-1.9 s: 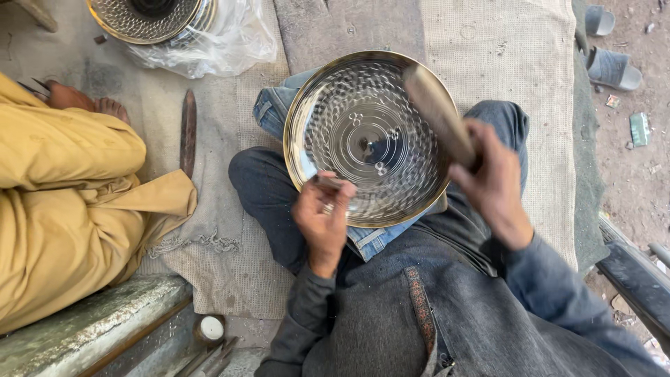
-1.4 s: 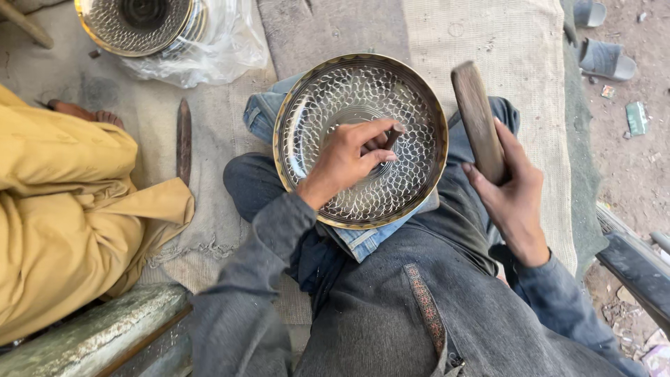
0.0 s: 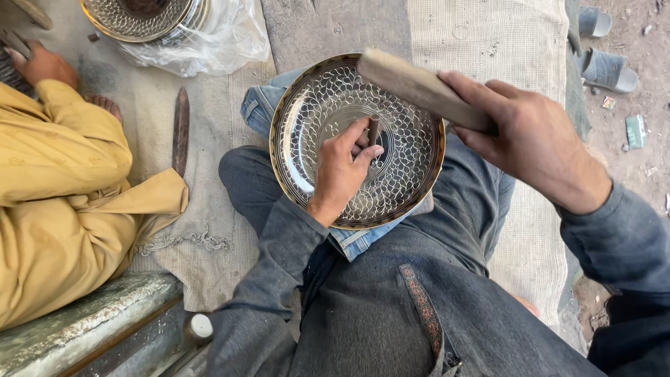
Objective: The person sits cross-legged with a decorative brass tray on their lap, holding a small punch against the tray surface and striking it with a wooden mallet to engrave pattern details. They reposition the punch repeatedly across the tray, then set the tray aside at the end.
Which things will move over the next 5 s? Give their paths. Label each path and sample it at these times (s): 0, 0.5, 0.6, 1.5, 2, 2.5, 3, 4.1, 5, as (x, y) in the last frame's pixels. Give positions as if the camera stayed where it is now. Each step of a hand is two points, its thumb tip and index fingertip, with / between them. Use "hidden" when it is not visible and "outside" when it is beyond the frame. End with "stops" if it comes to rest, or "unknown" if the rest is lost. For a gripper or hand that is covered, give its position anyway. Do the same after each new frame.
small metal punch: (374, 132) (355, 147) (355, 143) (394, 140) (413, 150) (422, 165) (421, 176) (312, 166) (335, 148)
wooden mallet stick: (455, 105) (491, 106) (493, 97) (484, 136) (477, 184) (489, 204) (476, 212) (458, 98) (478, 95)
left hand: (383, 149)/(378, 121) (371, 151)/(357, 144) (372, 151)/(358, 141) (399, 158)/(400, 125) (406, 169)/(424, 144) (408, 173)/(434, 161) (408, 182)/(438, 175) (331, 168)/(315, 156) (355, 155)/(337, 145)
right hand: (460, 137)/(443, 79) (421, 126)/(384, 91) (427, 126)/(390, 90) (481, 185)/(482, 126) (475, 220)/(506, 166) (475, 234)/(511, 195) (471, 239)/(502, 205) (458, 142)/(473, 91) (400, 131)/(360, 88)

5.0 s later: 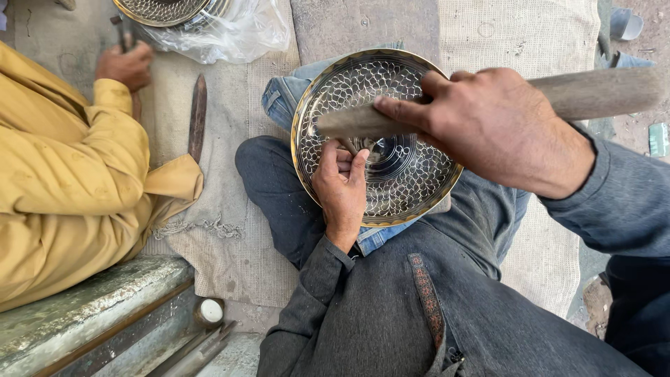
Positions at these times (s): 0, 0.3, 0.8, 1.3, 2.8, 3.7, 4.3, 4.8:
small metal punch: (349, 146) (366, 140) (397, 159) (401, 166) (344, 143) (379, 135) (403, 161) (400, 153)
wooden mallet stick: (487, 107) (474, 116) (475, 182) (502, 194) (431, 92) (468, 124) (477, 195) (483, 191)
left hand: (367, 153)/(350, 142) (375, 154)/(369, 131) (389, 169)/(411, 147) (389, 170)/(414, 158) (363, 148)/(341, 133) (384, 155)/(382, 123) (394, 172)/(417, 153) (390, 165)/(413, 146)
right hand: (412, 135)/(377, 92) (445, 140)/(417, 90) (452, 218)/(476, 169) (464, 217)/(504, 180) (393, 123)/(361, 76) (462, 161)/(456, 103) (458, 222)/(493, 179) (462, 223)/(501, 179)

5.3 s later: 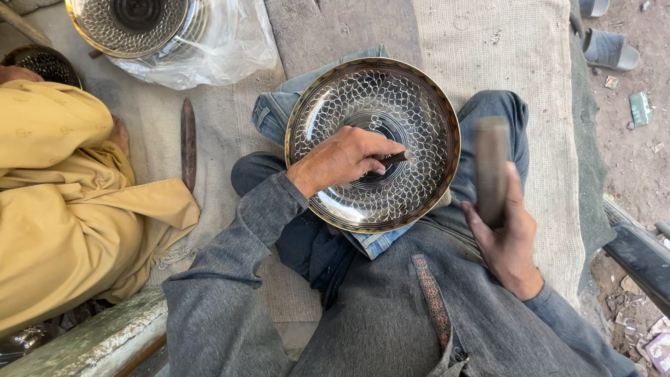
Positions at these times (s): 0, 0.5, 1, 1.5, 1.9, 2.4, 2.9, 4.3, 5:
small metal punch: (395, 158) (377, 142) (345, 144) (333, 152) (327, 187) (340, 158) (345, 158) (405, 167) (401, 166)
wooden mallet stick: (491, 175) (457, 133) (473, 110) (474, 119) (453, 143) (460, 102) (449, 104) (467, 193) (492, 188)
left hand: (385, 171)/(406, 152) (380, 163)/(383, 130) (361, 156)/(345, 136) (351, 159)/(332, 145) (347, 186)/(326, 176) (362, 160)/(345, 159) (365, 161)/(345, 154) (400, 185)/(417, 158) (393, 178)/(411, 156)
right hand: (460, 209)/(494, 161) (456, 176)/(468, 115) (421, 132)/(388, 98) (431, 143)/(397, 104) (447, 164)/(439, 108) (438, 125)/(420, 70) (396, 130)/(357, 103) (474, 227)/(491, 173) (471, 221)/(505, 175)

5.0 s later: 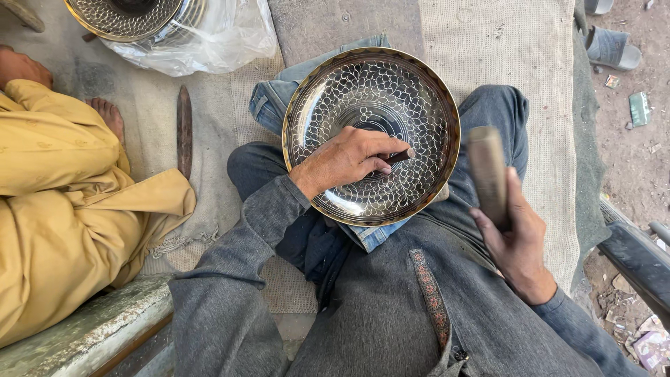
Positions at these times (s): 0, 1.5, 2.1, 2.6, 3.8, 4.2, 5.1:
small metal punch: (399, 157) (360, 141) (338, 155) (333, 167) (392, 151) (398, 158) (353, 149)
wooden mallet stick: (490, 181) (480, 127) (465, 79) (413, 88) (495, 142) (472, 178) (500, 134)
left hand: (391, 169)/(410, 148) (373, 155)/(365, 135) (358, 156)/(346, 156) (354, 161)/(340, 169) (393, 170)/(396, 141) (391, 166)/(401, 143) (365, 164)/(360, 142)
right hand: (467, 214)/(503, 169) (447, 152)/(422, 108) (404, 107)/(345, 105) (372, 125)/(316, 125) (471, 183)/(503, 121) (465, 210)/(487, 157) (470, 166)/(499, 133)

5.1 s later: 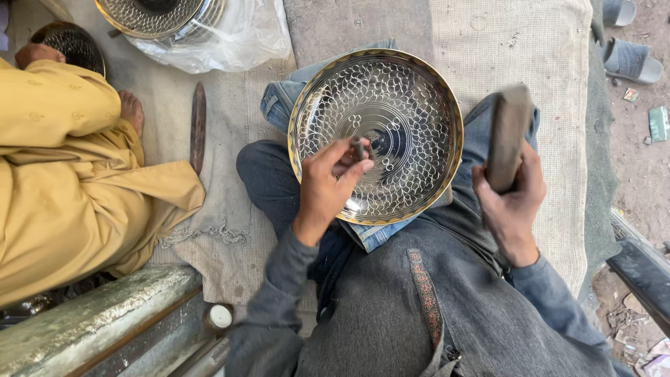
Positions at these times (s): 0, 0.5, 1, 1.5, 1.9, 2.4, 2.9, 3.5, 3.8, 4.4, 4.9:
small metal punch: (359, 150) (409, 155) (416, 163) (405, 148) (385, 136) (361, 147) (361, 153) (389, 135) (402, 137) (416, 163) (417, 182)
wooden mallet stick: (508, 141) (504, 182) (498, 203) (472, 171) (466, 136) (486, 130) (493, 127) (474, 138) (485, 142) (485, 201) (480, 226)
left hand: (370, 165)/(367, 143) (401, 166)/(425, 149) (404, 169)/(429, 158) (402, 163)/(416, 140) (390, 157)/(389, 130) (374, 156)/(364, 140) (375, 157)/(360, 152) (394, 154)/(395, 123) (400, 156)/(408, 122) (407, 173)/(431, 157) (403, 184)/(429, 179)
right hand: (475, 172)/(506, 141) (479, 213)/(518, 183) (475, 222)/(507, 194) (474, 211)/(498, 167) (477, 174)/(469, 126) (446, 142)/(418, 105) (453, 158)/(423, 109) (482, 175)/(488, 125) (485, 193)/(497, 133) (473, 239)/(504, 191) (473, 246)/(493, 210)

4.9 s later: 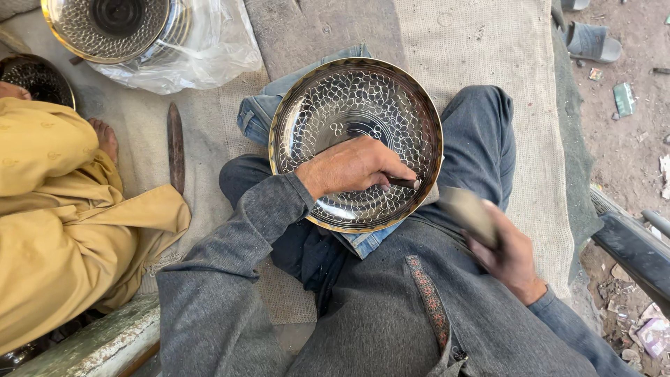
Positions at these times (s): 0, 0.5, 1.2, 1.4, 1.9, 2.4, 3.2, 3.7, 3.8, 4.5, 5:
small metal punch: (404, 182) (315, 131) (284, 163) (326, 145) (343, 136) (344, 135) (356, 128) (388, 128) (395, 133) (413, 155) (377, 126)
wooden mallet stick: (471, 218) (474, 162) (474, 73) (500, 109) (458, 74) (462, 58) (501, 59) (495, 97) (491, 143) (487, 175) (473, 136)
left hand: (390, 185)/(416, 178) (323, 138)/(314, 114) (302, 159)/(281, 150) (345, 147)/(327, 135) (361, 142)/(338, 124) (363, 139)/(337, 124) (373, 139)/(349, 109) (390, 150)/(392, 115) (396, 151)/(404, 114) (402, 167)/(429, 145) (383, 146)/(384, 112)
right hand: (467, 238)/(482, 200) (450, 202)/(482, 162) (448, 126)/(479, 88) (467, 142)/(495, 106) (475, 105)/(465, 39) (440, 102)/(391, 51) (456, 101)/(424, 55) (497, 154)/(504, 88) (497, 176)/(508, 114) (481, 210)/(512, 168) (485, 172)/(504, 118)

